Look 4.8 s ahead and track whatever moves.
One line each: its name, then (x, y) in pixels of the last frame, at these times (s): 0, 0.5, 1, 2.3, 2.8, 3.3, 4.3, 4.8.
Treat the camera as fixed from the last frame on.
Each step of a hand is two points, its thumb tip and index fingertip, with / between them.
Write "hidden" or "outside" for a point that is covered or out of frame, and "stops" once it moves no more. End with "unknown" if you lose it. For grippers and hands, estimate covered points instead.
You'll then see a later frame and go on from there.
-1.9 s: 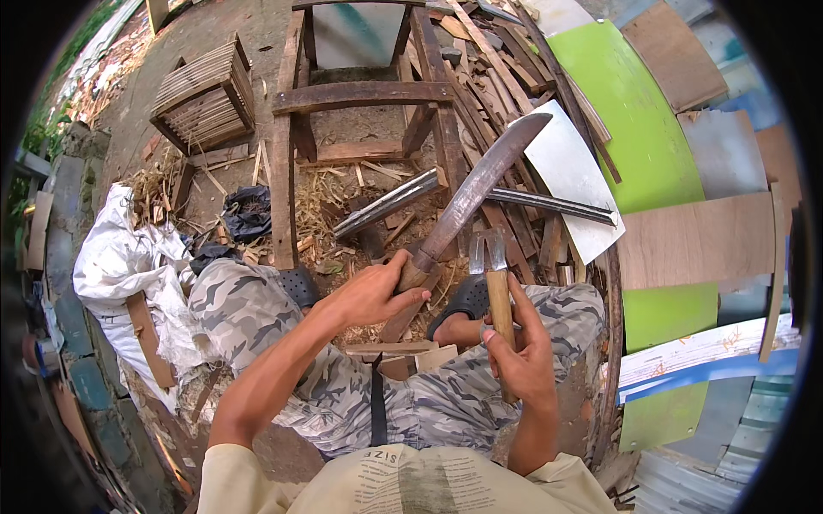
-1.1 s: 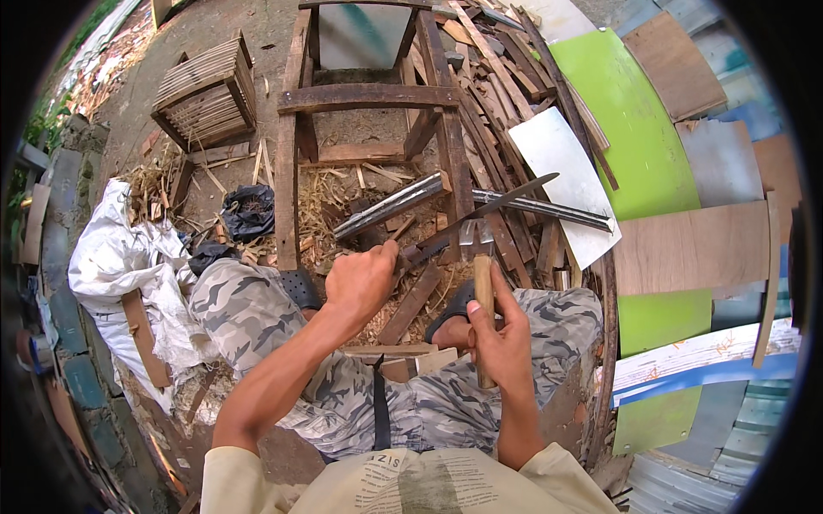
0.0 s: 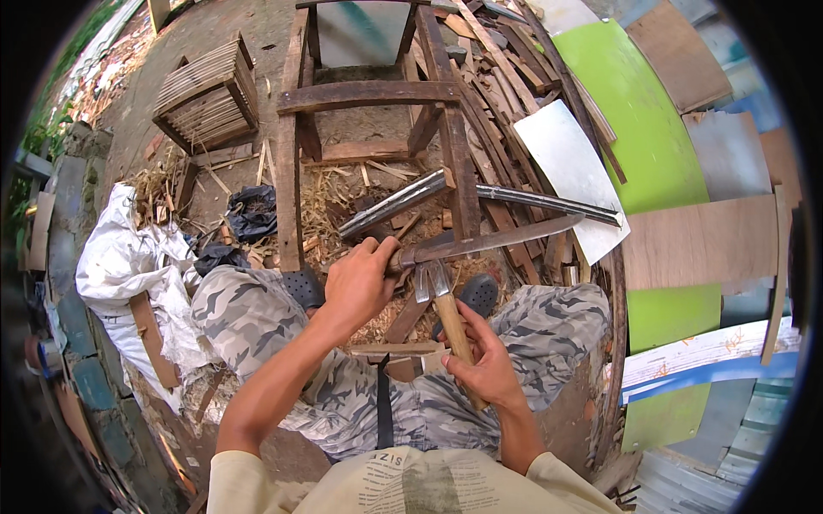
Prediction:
rusty machete with wooden handle: (478, 243) (477, 228) (483, 226) (450, 246) (457, 240) (435, 233) (440, 216) (431, 223)
claw hammer with wooden handle: (451, 323) (455, 324) (483, 306) (458, 323) (495, 291) (436, 325) (444, 313) (442, 323)
left hand: (391, 273)/(393, 251) (414, 288)/(404, 269) (424, 296)/(413, 272) (390, 305)/(392, 291) (399, 313)/(396, 301) (388, 305)/(386, 295) (397, 305)/(392, 298) (379, 303)/(378, 299)
right hand: (443, 355)/(455, 305) (446, 354)/(461, 309) (470, 331)/(489, 291) (459, 349)/(468, 307) (474, 324)/(490, 281) (442, 348)/(447, 303) (447, 341)/(456, 292) (440, 349)/(445, 304)

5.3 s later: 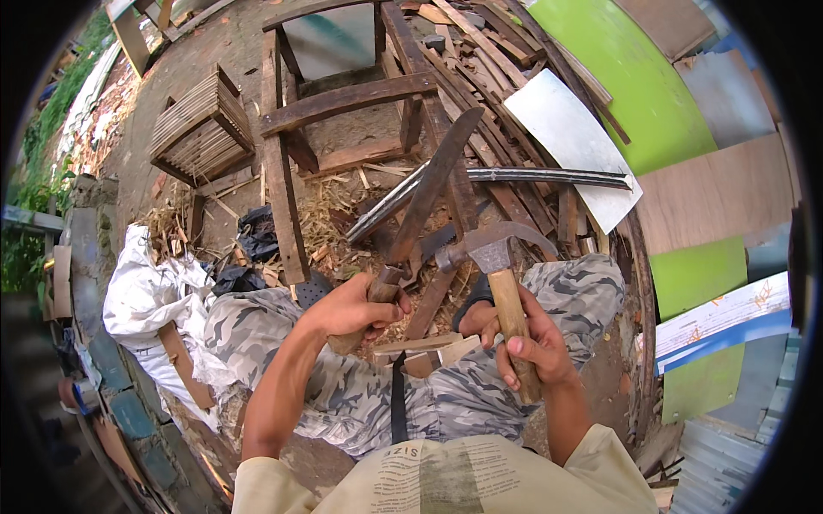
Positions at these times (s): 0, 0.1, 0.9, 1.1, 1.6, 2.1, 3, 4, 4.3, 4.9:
rusty machete with wooden handle: (417, 216) (418, 214) (429, 232) (432, 234) (427, 234) (431, 240) (401, 202) (471, 223) (461, 225) (457, 222)
claw hammer with wooden handle: (508, 303) (496, 318) (536, 289) (491, 313) (546, 274) (473, 324) (512, 317) (486, 315) (487, 312) (496, 293)
left hand: (399, 317)/(404, 313) (399, 319)/(404, 313) (396, 341)/(403, 336) (393, 342)/(400, 337) (395, 338)/(403, 332) (394, 338)/(399, 332) (391, 343)/(397, 330) (430, 305)/(417, 292) (432, 305)/(425, 288) (414, 310)/(414, 284)
right hand: (508, 337)/(504, 274) (504, 340)/(485, 289) (528, 317)/(524, 262) (493, 338)/(488, 281) (530, 307)/(529, 251) (474, 354)/(468, 295) (505, 352)/(515, 298) (485, 353)/(490, 294) (484, 349)/(491, 288) (485, 333)/(491, 276)

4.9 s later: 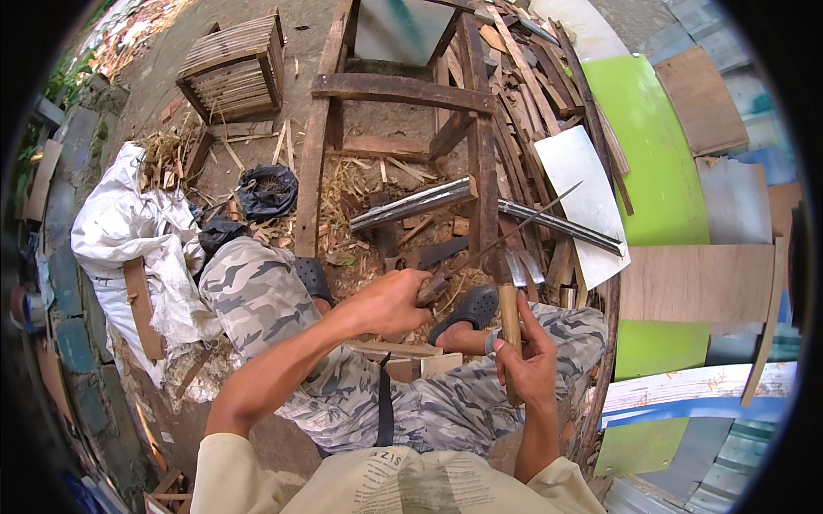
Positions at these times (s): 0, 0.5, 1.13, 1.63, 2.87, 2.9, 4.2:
rusty machete with wooden handle: (491, 244) (479, 261) (481, 258) (476, 252) stops
claw hammer with wooden handle: (509, 317) (473, 345) (469, 346) (488, 328) (507, 321) (500, 324) (485, 326)
left hand: (430, 315)/(431, 290) (416, 322)/(418, 301) (414, 322)/(414, 299) (405, 316)/(406, 299) (400, 318)/(395, 304) (401, 319)/(395, 305) (407, 306)/(404, 293)
right hand: (491, 351)/(507, 301) (473, 363)/(489, 309) (472, 368)/(485, 313) (473, 362)/(487, 309) (489, 345)/(513, 297) (484, 349)/(506, 300) (469, 353)/(483, 304)

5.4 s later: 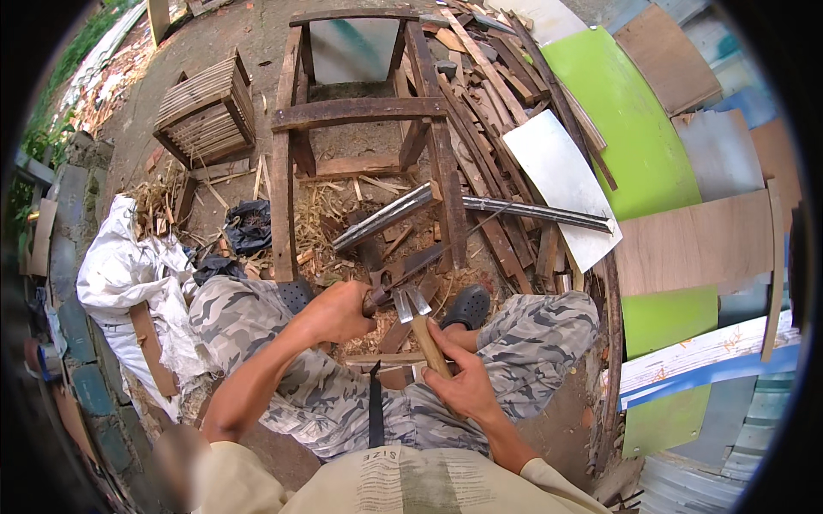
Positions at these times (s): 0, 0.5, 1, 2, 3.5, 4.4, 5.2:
rusty machete with wooden handle: (427, 262) (433, 247) (421, 238) (315, 214) (358, 228) (384, 224) (416, 228)
claw hammer with wooden handle: (428, 343) (459, 310) (410, 343) (410, 330) (414, 337) (430, 314) (454, 298)
left hand: (373, 321)/(377, 306) (377, 321)/(376, 306) (366, 312)/(369, 293) (338, 397)/(332, 378) (349, 368)/(359, 407) (371, 306)/(359, 294) (370, 314)/(368, 297)
right hand: (428, 366)/(434, 313) (435, 351)/(446, 302) (413, 371)/(413, 321) (410, 352)/(413, 320) (409, 359)/(420, 327) (428, 345)/(435, 302) (446, 338)/(454, 285)

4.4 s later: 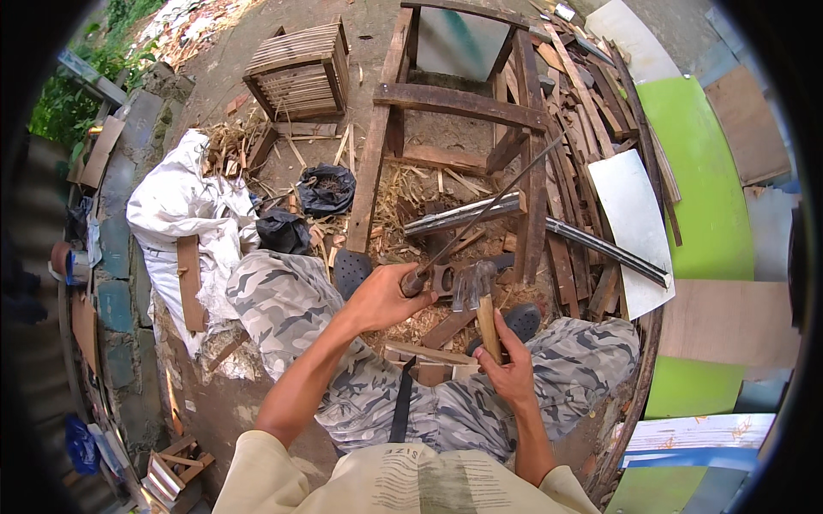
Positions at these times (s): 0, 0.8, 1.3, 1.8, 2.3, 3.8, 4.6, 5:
rusty machete with wooden handle: (471, 225) (499, 237) (512, 246) (508, 247) (489, 258) (508, 264) (550, 282) (544, 305)
claw hammer with wooden handle: (487, 324) (522, 314) (484, 344) (505, 336) (474, 338) (423, 312) hidden hidden
left hand: (438, 301)/(427, 286) (434, 309)/(435, 291) (440, 303)/(441, 285) (438, 307)/(436, 292) (435, 307)/(432, 291) (479, 393)/(466, 384) (482, 376)/(480, 349) (476, 347)/(465, 334)
right hand: (477, 353)/(495, 313) (502, 351)/(523, 301) (484, 368)/(496, 324) (496, 367)/(510, 324) (475, 370)/(484, 326) (429, 323)/(426, 311) (495, 327)/(492, 323) (494, 325)/(490, 323)

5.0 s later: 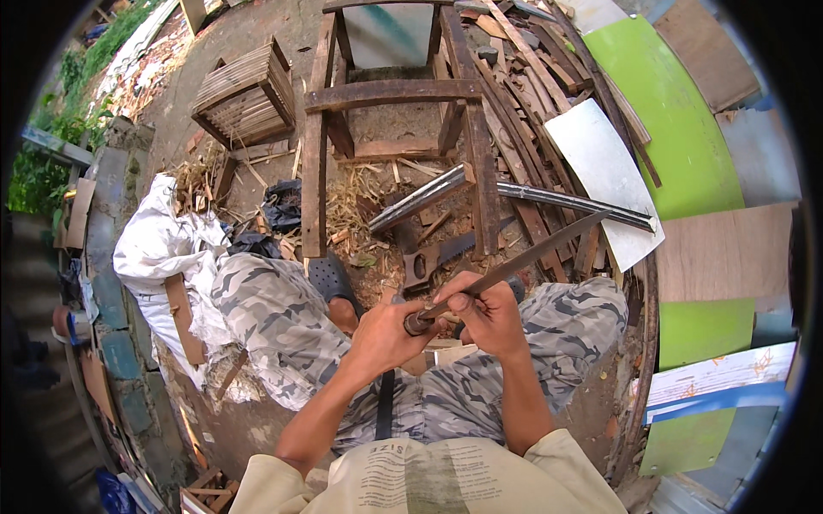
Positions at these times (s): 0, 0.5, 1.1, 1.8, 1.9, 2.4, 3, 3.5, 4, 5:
rusty machete with wooden handle: (502, 271) (479, 240) (455, 244) (513, 255) (494, 257) (484, 254) (489, 246) (464, 275) (459, 293) (420, 317)
bundle of glossy black wooden strips: (418, 199) (418, 199) (418, 199) (418, 199) (420, 195) (384, 187) (379, 226) (390, 236) (378, 234) (376, 230)
left hand: (442, 327)/(430, 316) (447, 336)/(435, 338) (455, 331)/(452, 334) (455, 193)/(453, 155) (455, 198)/(452, 165) (393, 198)/(380, 166) (384, 241)/(379, 212) (399, 251)/(381, 224) (393, 238)/(368, 217) (364, 224)/(365, 222)
right hand: (443, 300)/(441, 299) (441, 277)/(439, 290) (435, 271)/(440, 291) (509, 260)/(480, 272) (496, 262)/(469, 282) (463, 279)/(469, 280) (480, 275)/(479, 280) (465, 296)/(460, 286) (470, 324)/(462, 317) (441, 368)/(441, 339)

